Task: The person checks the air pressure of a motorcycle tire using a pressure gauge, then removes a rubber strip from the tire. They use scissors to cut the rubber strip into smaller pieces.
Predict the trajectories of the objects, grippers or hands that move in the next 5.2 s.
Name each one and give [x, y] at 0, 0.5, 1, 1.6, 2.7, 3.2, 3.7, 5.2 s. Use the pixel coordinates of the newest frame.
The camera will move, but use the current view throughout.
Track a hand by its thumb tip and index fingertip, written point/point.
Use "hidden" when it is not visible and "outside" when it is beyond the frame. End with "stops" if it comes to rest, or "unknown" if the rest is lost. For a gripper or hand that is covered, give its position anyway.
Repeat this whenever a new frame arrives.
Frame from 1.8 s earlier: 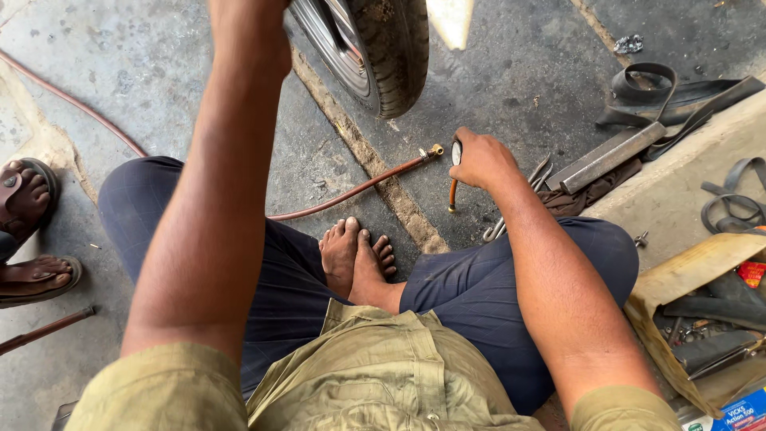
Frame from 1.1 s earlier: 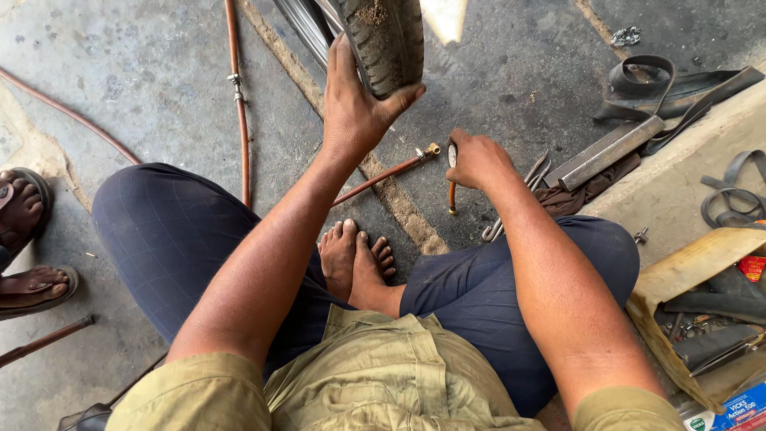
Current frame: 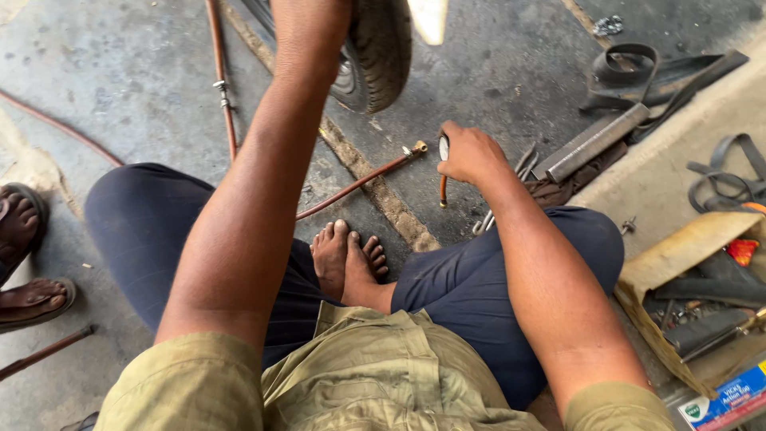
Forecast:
pressure gauge with orange tube: [444, 148] [447, 148] [549, 142] outside [695, 296] stops
long reddish air hose: [224, 96] [224, 96] [224, 96] [224, 96] [224, 96] [177, 95] [160, 103] hidden
motorcycle front wheel: [359, 48] outside stops
left hand: outside [354, 128]/[335, 135] [374, 216]/[378, 195] [408, 244]/[413, 221] [233, 148]/[220, 134] [220, 229]/[200, 240] [102, 189]/[73, 199] [365, 264]/[363, 255]
right hand: [447, 166]/[448, 134] [447, 168]/[451, 134] [526, 155]/[569, 129] outside [476, 204]/[485, 176] [369, 183]/[358, 161] [295, 208]/[293, 204] outside

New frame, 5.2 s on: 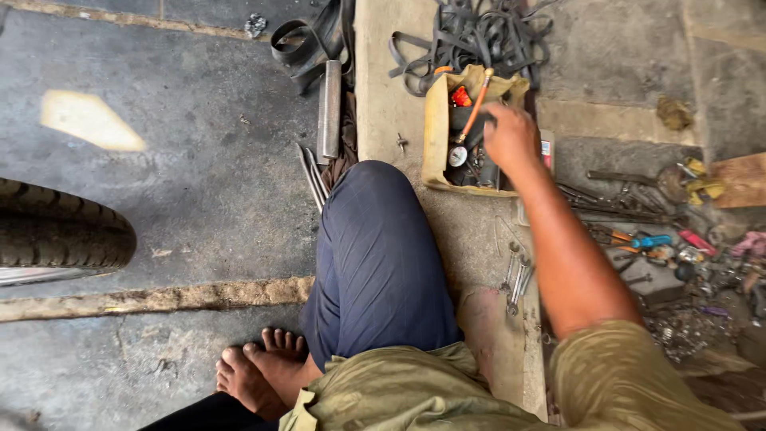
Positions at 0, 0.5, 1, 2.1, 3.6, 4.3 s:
pressure gauge with orange tube: [458, 156] [458, 156] outside outside [24, 211] outside
left hand: [285, 355]/[277, 351] outside outside outside/[10, 241] outside/[38, 238] [50, 274]/[77, 285]
right hand: [488, 128]/[486, 109] [462, 122]/[471, 105] [119, 28]/outside unknown

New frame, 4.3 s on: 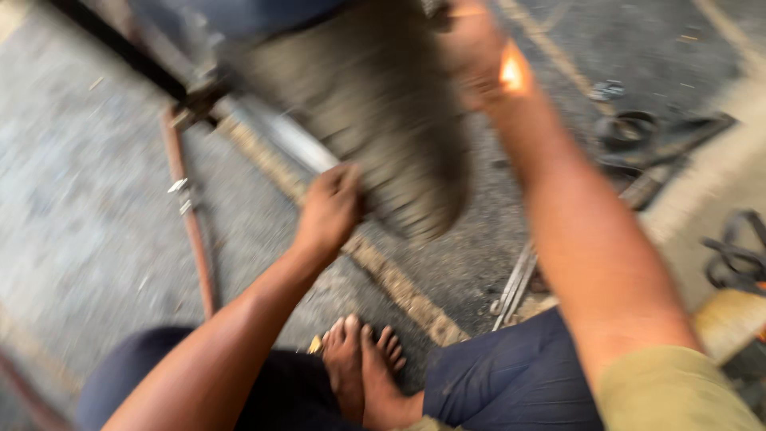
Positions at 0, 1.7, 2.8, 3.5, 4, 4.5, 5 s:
pressure gauge with orange tube: [440, 18] [751, 156] [743, 327] stops
yellow plastic tool container: [730, 323] [730, 323] [730, 323] [730, 323] outside outside outside
left hand: [353, 184]/[357, 201] [322, 183]/[334, 186] [378, 249]/[369, 224] [404, 247]/[389, 228] [358, 238]/[357, 215] [364, 299]/[372, 295] [366, 304]/[369, 300]
right hand: [407, 53]/outside [691, 170]/outside [670, 281]/[671, 274] [695, 366]/[713, 371] [725, 424]/[731, 410] outside outside

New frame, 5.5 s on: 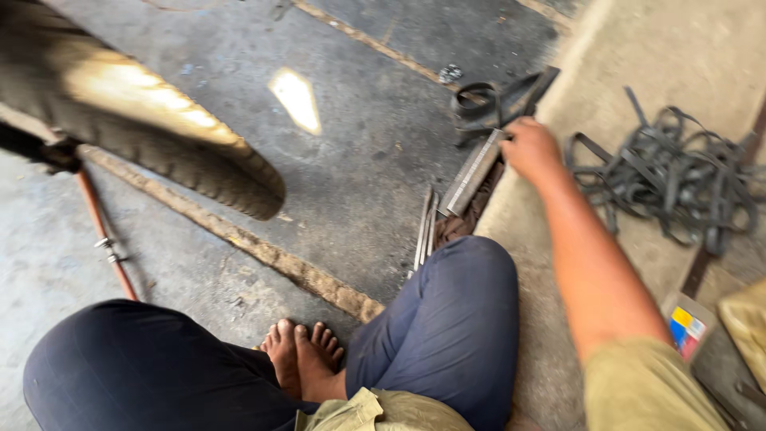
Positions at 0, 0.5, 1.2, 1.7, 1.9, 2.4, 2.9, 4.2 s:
long wide black rubber strip: [493, 102] [492, 104] [213, 265] [332, 230] [328, 225] [337, 223] [317, 230] [435, 232]
left hand: [285, 339]/[288, 336] [104, 423]/[89, 420] [308, 297]/[267, 260] [229, 257]/[243, 245] [281, 268]/[289, 263] [287, 274]/[289, 268] [343, 257]/[314, 209] [362, 277]/[373, 258]
right hand: [504, 142]/[509, 129] [454, 137]/[460, 128] [392, 237]/[375, 195] [361, 190]/[359, 176] [375, 191]/[367, 173] [375, 194]/[375, 190] [350, 226]/[318, 191] [656, 382]/[666, 369]

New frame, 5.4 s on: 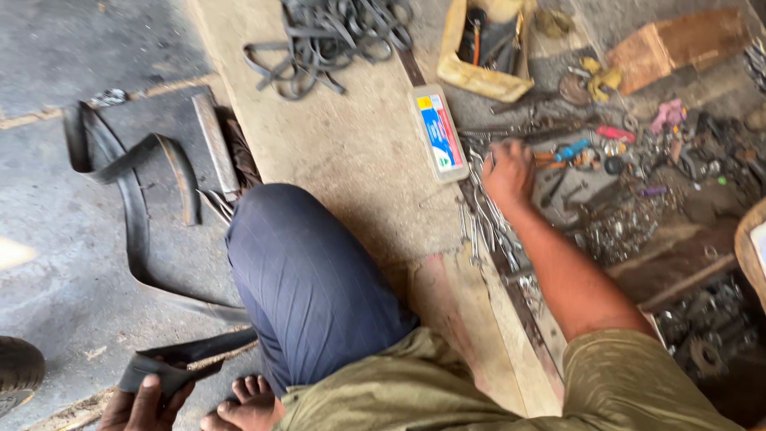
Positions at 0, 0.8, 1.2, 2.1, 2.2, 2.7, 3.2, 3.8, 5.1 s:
long wide black rubber strip: [141, 269] [90, 344] [52, 388] outside outside [2, 419] outside outside [98, 410]
brass-handled scissors: hidden hidden hidden [221, 299] [138, 393] outside outside outside [87, 336]
left hand: [148, 380]/[150, 357] [139, 424]/[145, 410] [133, 430]/[147, 410] outside outside outside outside outside outside/[137, 430]
right hand: [488, 161]/[494, 149] [234, 108]/[227, 98] [208, 127]/[207, 117] [124, 235]/[141, 228] [50, 338]/[73, 327] outside outside outside [100, 401]/[95, 372]

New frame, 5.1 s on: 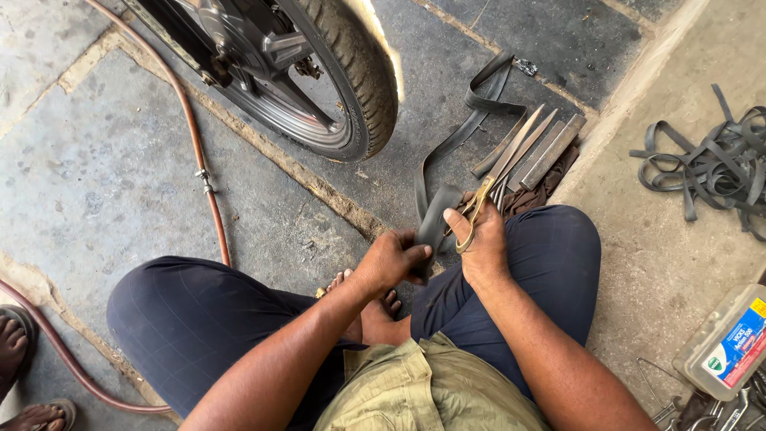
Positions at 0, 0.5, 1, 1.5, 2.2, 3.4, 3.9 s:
long wide black rubber strip: [437, 215] [419, 219] [404, 156] [408, 162] [408, 162] [405, 163] [410, 167]
brass-handled scissors: [491, 182] [496, 180] [423, 250] [418, 237] [420, 236] [417, 240] [418, 243]
left hand: [430, 248]/[428, 245] [421, 202]/[424, 202] [405, 168]/[410, 144] [405, 179]/[414, 146] [401, 176]/[412, 150] [400, 176]/[410, 150] [403, 189]/[415, 151]
right hand: [448, 214]/[462, 199] [457, 210]/[469, 194] [402, 292]/[412, 258] [392, 276]/[405, 252] [392, 271]/[407, 250] [395, 274]/[409, 261] [396, 272]/[409, 262]

